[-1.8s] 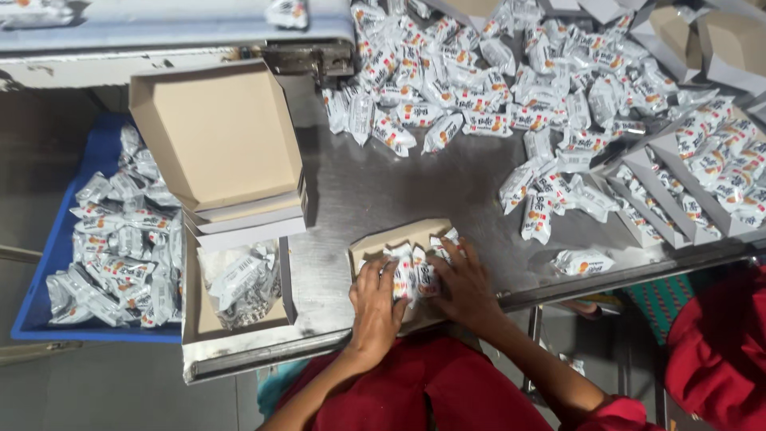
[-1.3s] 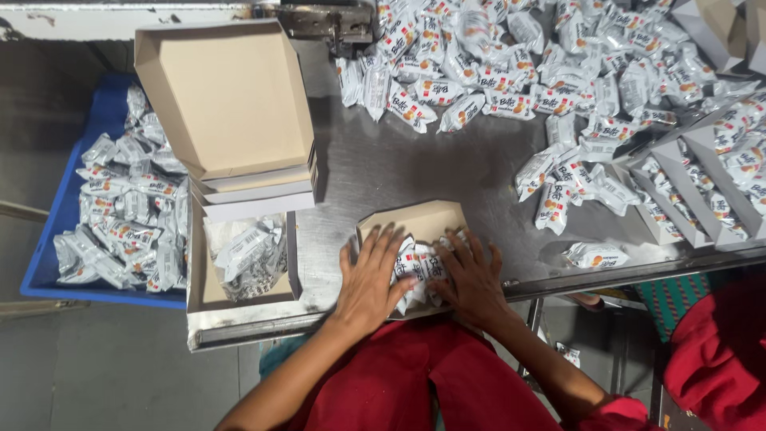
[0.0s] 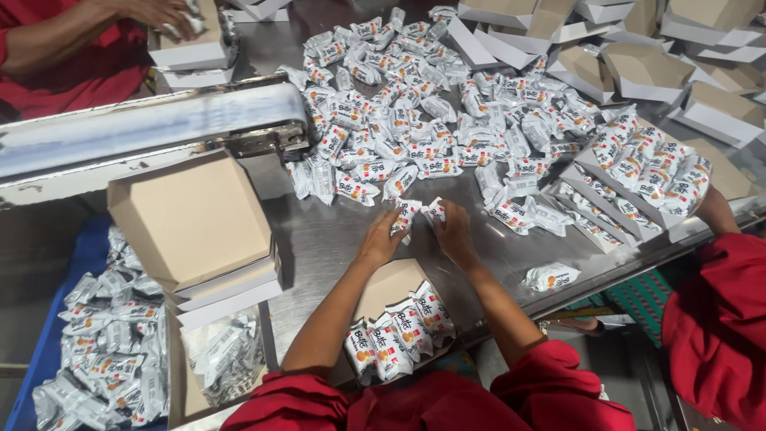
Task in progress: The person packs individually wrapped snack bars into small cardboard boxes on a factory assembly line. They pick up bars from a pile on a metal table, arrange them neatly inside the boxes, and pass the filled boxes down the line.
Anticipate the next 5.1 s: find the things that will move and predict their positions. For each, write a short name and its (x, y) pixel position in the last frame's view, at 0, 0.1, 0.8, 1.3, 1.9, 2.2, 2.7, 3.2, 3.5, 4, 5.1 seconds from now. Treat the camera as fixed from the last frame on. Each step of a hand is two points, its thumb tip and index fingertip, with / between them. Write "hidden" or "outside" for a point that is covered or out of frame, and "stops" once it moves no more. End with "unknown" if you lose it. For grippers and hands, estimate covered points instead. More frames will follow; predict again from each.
bunch of wrapped snack bars: (400, 333) (400, 333) (400, 333) (400, 333) (400, 333) (400, 333) (400, 333) (400, 333) (400, 333) (400, 333) (411, 351)
bunch of wrapped snack bars: (415, 215) (414, 213) (406, 226) (412, 230) (418, 236) (417, 230) (407, 230) (380, 291) (380, 297) (385, 302) (388, 303)
white wrapped snack bar: (551, 278) (551, 278) (551, 278) (551, 278) (551, 278) (551, 278) (551, 278) (551, 278) (551, 278) (551, 278) (427, 239)
left hand: (406, 230)/(398, 205) (403, 232)/(395, 207) (431, 247)/(418, 210) (421, 250)/(413, 211) (413, 253)/(405, 214) (412, 252)/(401, 211) (407, 255)/(396, 216) (390, 312)/(361, 278) (388, 316)/(362, 289) (388, 321)/(362, 293) (397, 374)/(387, 325)
right hand: (434, 221)/(437, 203) (427, 219)/(434, 203) (466, 224)/(480, 223) (547, 228)/(561, 206) (461, 227)/(468, 219) (448, 218)/(456, 210) (419, 254)/(423, 216) (400, 305)/(401, 264) (390, 315)/(393, 277) (392, 315)/(395, 281) (425, 270)/(428, 245)

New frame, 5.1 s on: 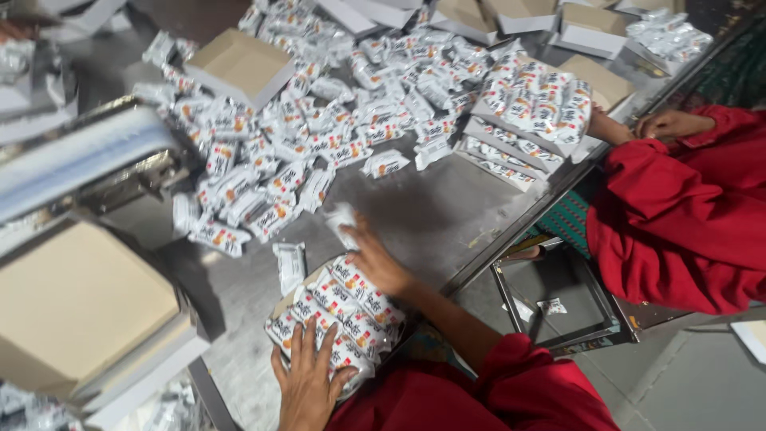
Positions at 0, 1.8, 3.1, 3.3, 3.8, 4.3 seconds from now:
shallow cardboard box: (337, 328) (551, 88) stops
shallow cardboard box: (78, 305) (88, 268) (319, 329) stops
white wrapped snack bar: (343, 225) (323, 216) hidden hidden hidden hidden
left hand: (351, 368)/(328, 324) (52, 215)/(8, 198) (268, 341)/(246, 314) (291, 323)/(260, 299) (291, 231)/(280, 210) (314, 224)/(286, 212)
right hand: (352, 256)/(348, 230) (605, 93)/(606, 89) (331, 252)/(326, 230) (354, 230)/(348, 200) (350, 240)/(362, 216) (346, 218)/(351, 216)

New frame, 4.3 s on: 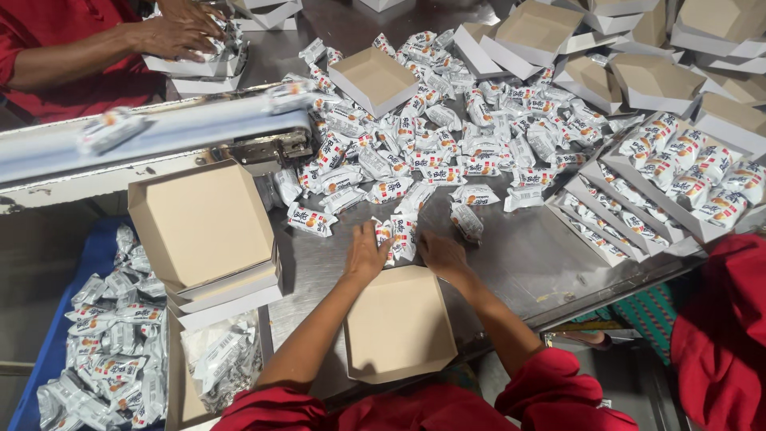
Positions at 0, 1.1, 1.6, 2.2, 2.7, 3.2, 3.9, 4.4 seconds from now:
bunch of wrapped snack bars: (399, 236) (397, 240) (394, 243) (392, 240) (392, 332) (396, 379) (393, 362) (393, 362)
left hand: (394, 240)/(372, 222) (360, 243)/(332, 234) (379, 265)/(364, 219) (381, 268)/(377, 224) (388, 366)/(374, 314) (405, 417)/(383, 360) (370, 300)/(360, 253) (365, 256)/(342, 240)
right hand: (422, 244)/(427, 243) (432, 234)/(444, 228) (413, 252)/(420, 217) (405, 256)/(406, 221) (413, 347)/(413, 306) (410, 379)/(422, 345) (407, 224)/(417, 194) (395, 244)/(403, 224)

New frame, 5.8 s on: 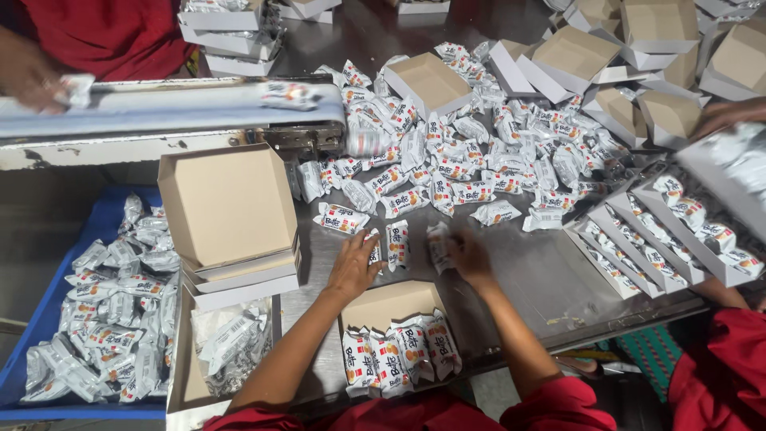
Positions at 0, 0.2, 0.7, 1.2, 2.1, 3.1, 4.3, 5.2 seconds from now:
bunch of wrapped snack bars: (385, 245) (387, 248) (397, 254) (392, 257) (410, 254) (393, 288) (386, 310) (377, 314)
left hand: (385, 265)/(377, 235) (384, 265)/(377, 234) (389, 272)/(379, 232) (424, 276)/(406, 231) (402, 281)/(395, 232) (391, 311)/(379, 274) (385, 336)/(375, 304) (367, 341)/(358, 301)
right hand: (449, 242)/(454, 236) (462, 238)/(466, 232) (441, 227)/(449, 222) (470, 246)/(486, 231) (422, 271)/(422, 237) (408, 304)/(408, 267) (391, 318)/(397, 288) (377, 312)/(381, 295)

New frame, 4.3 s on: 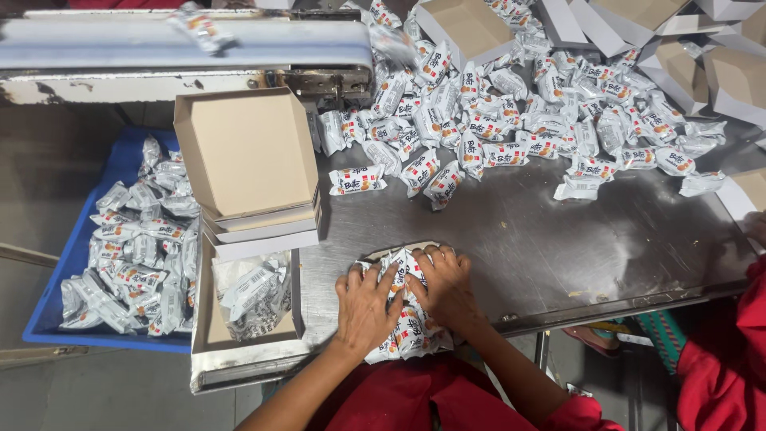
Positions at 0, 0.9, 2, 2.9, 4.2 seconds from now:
shallow cardboard box: (405, 299) (405, 303) (419, 288) (578, 250) (612, 249)
shallow cardboard box: (247, 153) (247, 153) (247, 153) (247, 153) (199, 134)
bunch of wrapped snack bars: (408, 333) (408, 333) (415, 312) (570, 269) hidden
bunch of wrapped snack bars: (402, 271) (393, 273) (421, 255) (586, 230) hidden
left hand: (400, 296)/(392, 263) (380, 299)/(374, 258) (411, 335)/(390, 253) (352, 299)/(340, 256) (257, 153)/(250, 151)
right hand: (407, 279)/(415, 249) (392, 271)/(399, 255) (453, 324)/(435, 266) (580, 294)/(588, 241) (350, 202)/(349, 165)

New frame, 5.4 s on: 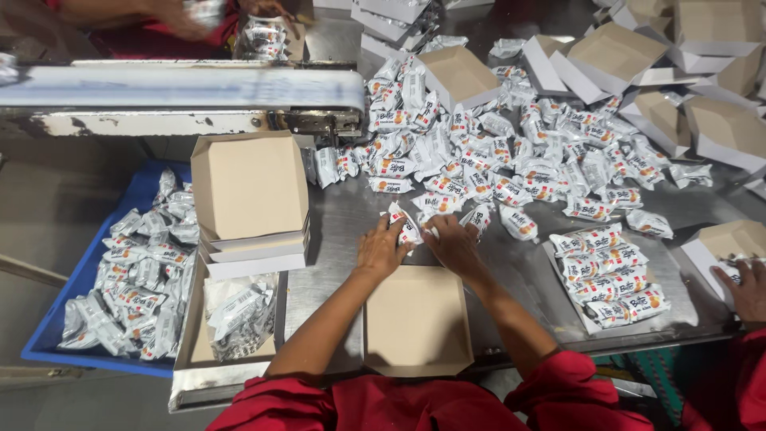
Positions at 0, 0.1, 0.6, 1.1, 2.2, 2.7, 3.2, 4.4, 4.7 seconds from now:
bunch of wrapped snack bars: (413, 227) (412, 228) (415, 288) (399, 346) (398, 332) (397, 328) (398, 326) stops
white wrapped snack bar: (518, 223) (518, 223) (518, 223) (518, 223) (518, 223) (501, 236) (434, 300) (447, 309) (447, 309)
left hand: (410, 248)/(402, 219) (411, 251)/(402, 217) (388, 311)/(393, 271) (410, 384)/(407, 324) (412, 358)/(391, 311) (436, 347)/(413, 295) (439, 351)/(413, 299) (401, 244)/(391, 218) (392, 243)/(392, 222)
right hand: (423, 236)/(431, 227) (428, 233)/(440, 222) (439, 289)/(450, 278) (420, 344)/(429, 341) (426, 344)/(426, 322) (503, 251)/(515, 234) (434, 318)/(441, 290) (441, 216)/(445, 197) (451, 230)/(463, 209)

